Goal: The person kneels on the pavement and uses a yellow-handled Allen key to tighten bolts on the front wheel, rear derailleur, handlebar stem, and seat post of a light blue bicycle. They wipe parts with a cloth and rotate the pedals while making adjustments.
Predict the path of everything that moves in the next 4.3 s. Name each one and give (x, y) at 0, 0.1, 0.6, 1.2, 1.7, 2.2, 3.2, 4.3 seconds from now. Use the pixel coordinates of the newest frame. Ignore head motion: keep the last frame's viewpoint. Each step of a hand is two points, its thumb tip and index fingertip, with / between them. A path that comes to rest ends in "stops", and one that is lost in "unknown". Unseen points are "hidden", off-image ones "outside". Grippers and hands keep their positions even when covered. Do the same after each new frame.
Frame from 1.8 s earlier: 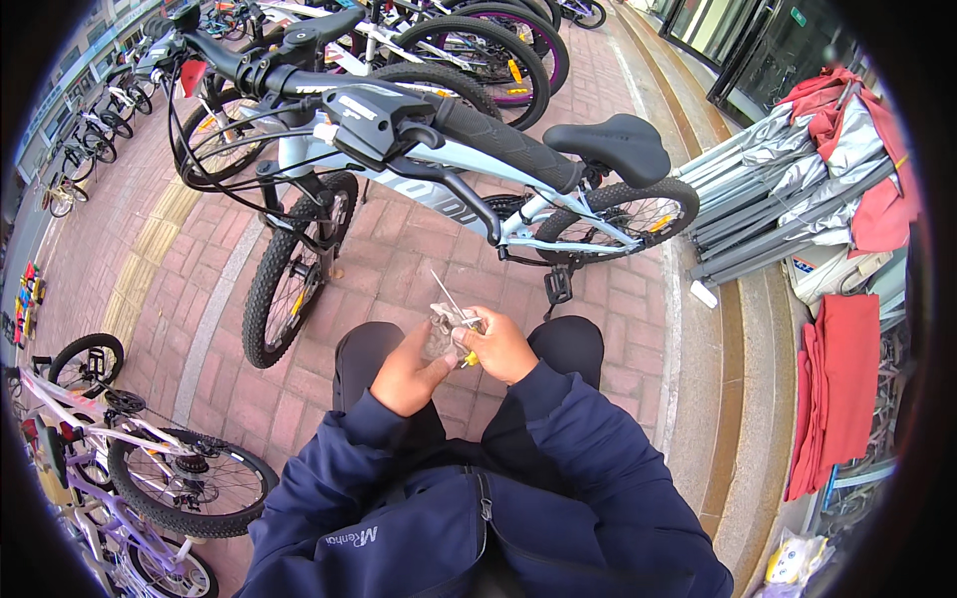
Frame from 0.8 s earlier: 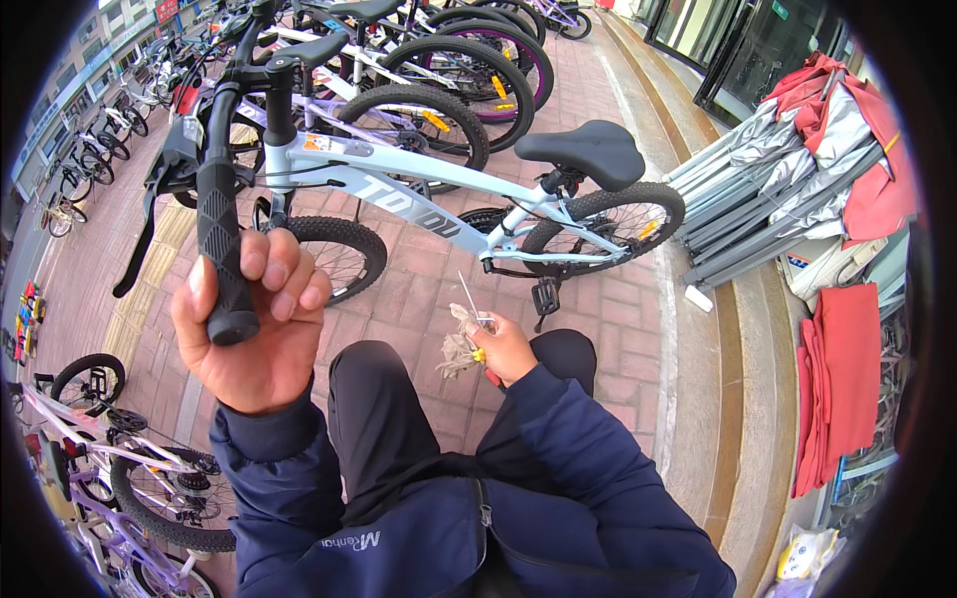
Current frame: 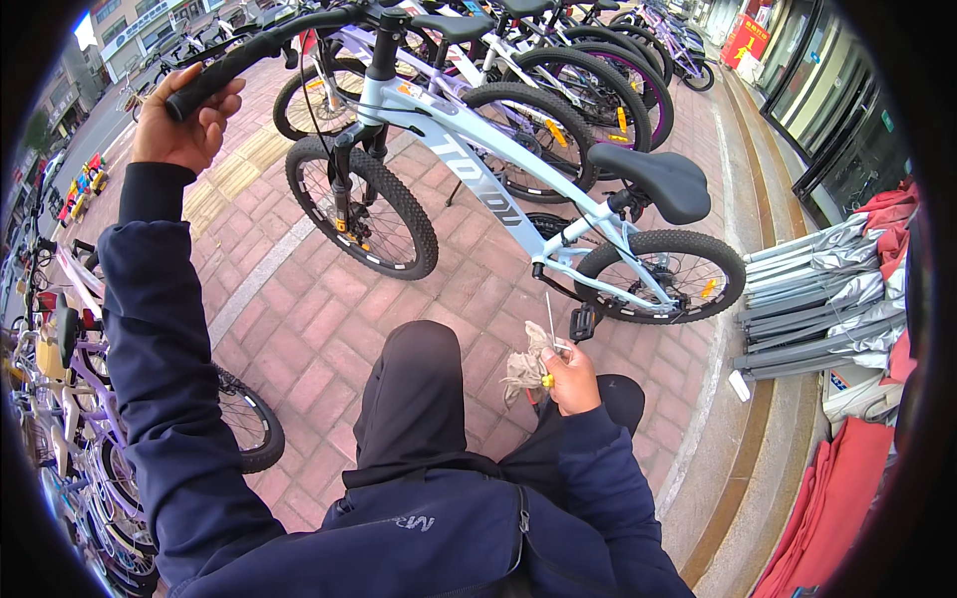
light blue bicycle: (490, 191) (494, 193) (493, 199) (499, 205) (490, 219) (493, 219) (508, 221) (516, 215)
beige cloth: (528, 366) (532, 371) (560, 393) (625, 421) (664, 426) (672, 422) (633, 420) (642, 314)
yellow-handled Allen key: (550, 359) (556, 363) (588, 387) (650, 413) (686, 420) (691, 415) (653, 411) (689, 315)
cigarette: (562, 347) (567, 350) (594, 376) (654, 405) (687, 410) (692, 406) (659, 401) hidden
left hand: (199, 63)/(238, 80) (196, 59)/(216, 83) (196, 55)/(170, 68) (190, 79)/(165, 91) (177, 119)/(144, 145) (209, 156)/(168, 183) (280, 143)/(249, 146) (354, 128)/(348, 133)
right hand: (544, 347)/(540, 343) (551, 353)/(545, 348) (580, 381)/(573, 373) (644, 415)/(639, 408) (680, 421)/(674, 414) (686, 416)/(679, 411) (649, 409)/(640, 407) (690, 283)/(678, 283)

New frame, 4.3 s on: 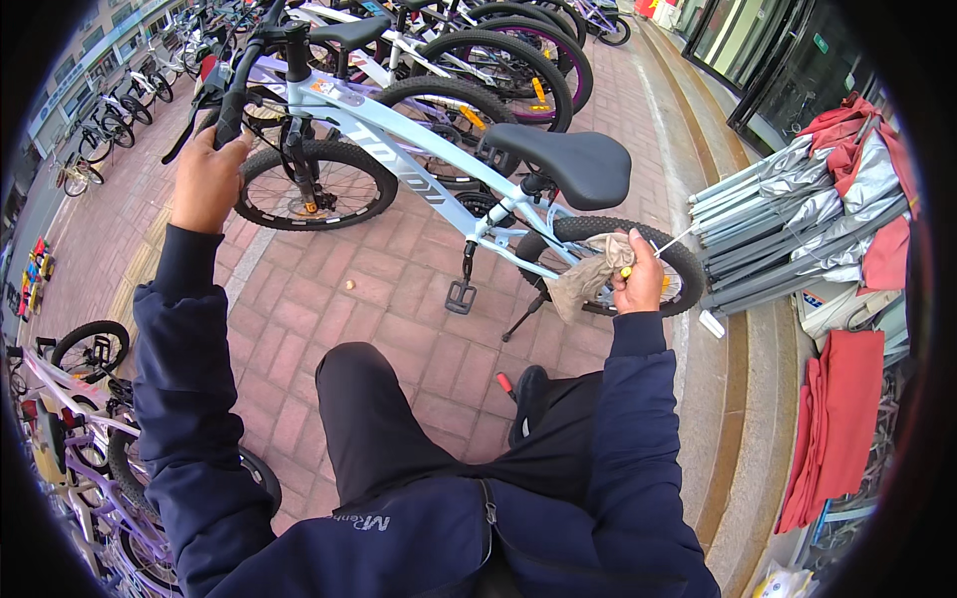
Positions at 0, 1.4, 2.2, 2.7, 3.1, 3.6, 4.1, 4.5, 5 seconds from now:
light blue bicycle: (434, 194) (420, 289) (424, 278) (416, 275) (425, 283) stops
beige cloth: (589, 272) (528, 436) (565, 433) (555, 415) (637, 280) (585, 345) (453, 175) (400, 195) (394, 179)
yellow-handled Allen key: (640, 263) (565, 422) (609, 407) (583, 391) (703, 263) (579, 283) (482, 140) (455, 171) (398, 199)
cigarette: hidden (563, 405) (604, 392) (575, 378) (713, 229) (578, 276) (489, 115) (460, 152) (407, 186)
left hand: (246, 133)/(242, 141) (188, 413)/(184, 407) (369, 355)/(358, 302) (331, 296)/(397, 292) (327, 181)/(380, 150) (294, 177)/(332, 147) (391, 192)/(397, 155) (385, 180)/(391, 165) (395, 178)/(413, 184)
right hand: (635, 230)/(622, 233) (524, 432)/(515, 420) (575, 423)/(562, 423) (549, 412)/(546, 418) (710, 230)/(678, 249) (573, 296)/(575, 291) (463, 135)/(463, 153) (431, 169)/(429, 172) (393, 212)/(399, 196)

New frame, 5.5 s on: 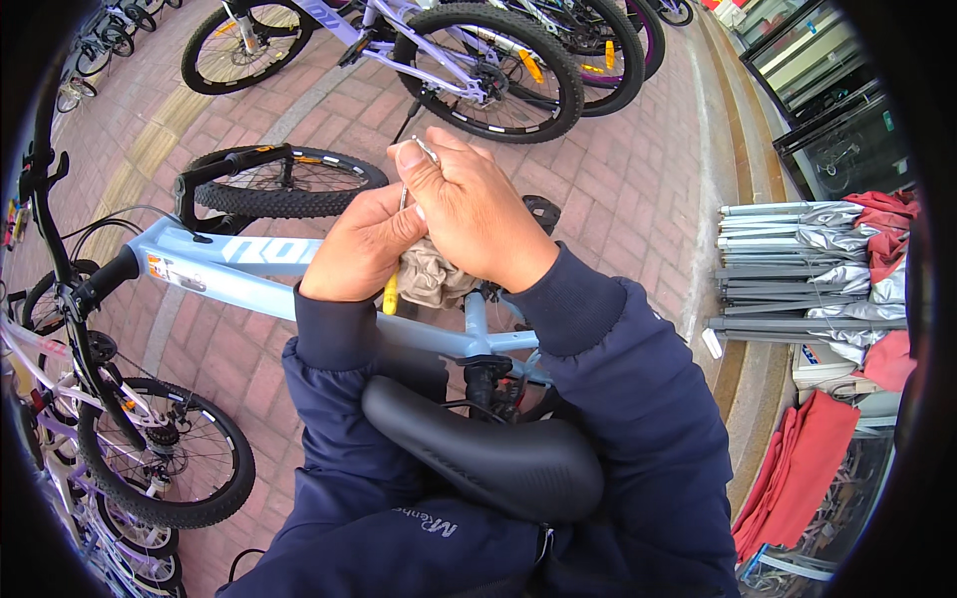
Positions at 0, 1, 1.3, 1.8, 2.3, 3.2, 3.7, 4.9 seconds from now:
beige cloth: (434, 275) (536, 229) (557, 219) (548, 270) (583, 293) (680, 299) (633, 306) (647, 335)
yellow-handled Allen key: (395, 262) (325, 222) (359, 229) (362, 235) (357, 231) (342, 233) (332, 234) (324, 236)
cigarette: (426, 149) (255, 175) (280, 160) (285, 159) (272, 160) (261, 160) (252, 159) (246, 161)
left hand: (430, 203)/(457, 193) (258, 168)/(288, 164) (314, 149)/(339, 158) (331, 149)/(353, 153) (314, 152)/(339, 152) (297, 153)/(325, 149) (285, 155)/(310, 150) (279, 154)/(304, 147)
right hand: (406, 147)/(406, 180) (545, 259)/(546, 246) (559, 236)/(554, 220) (565, 261)/(543, 242) (628, 316)/(628, 320) (694, 285)/(693, 275) (632, 303)/(632, 298) (650, 326)/(651, 320)

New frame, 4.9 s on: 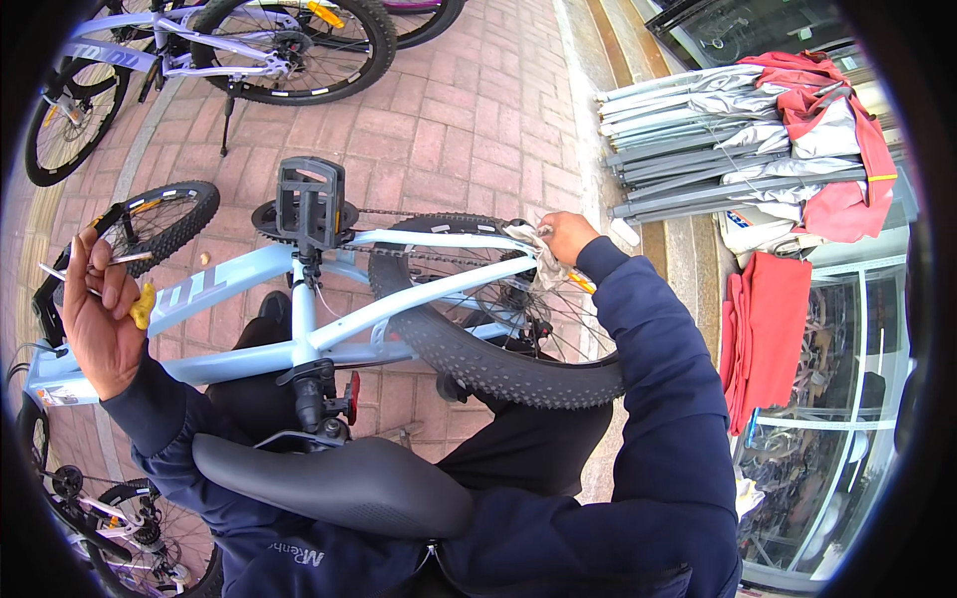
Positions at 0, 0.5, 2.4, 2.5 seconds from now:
beige cloth: (538, 251) (535, 261) (548, 333) (530, 331)
right hand: (538, 240)/(538, 234) (539, 250)/(529, 238) (595, 363)/(589, 350) (574, 363)/(567, 349)

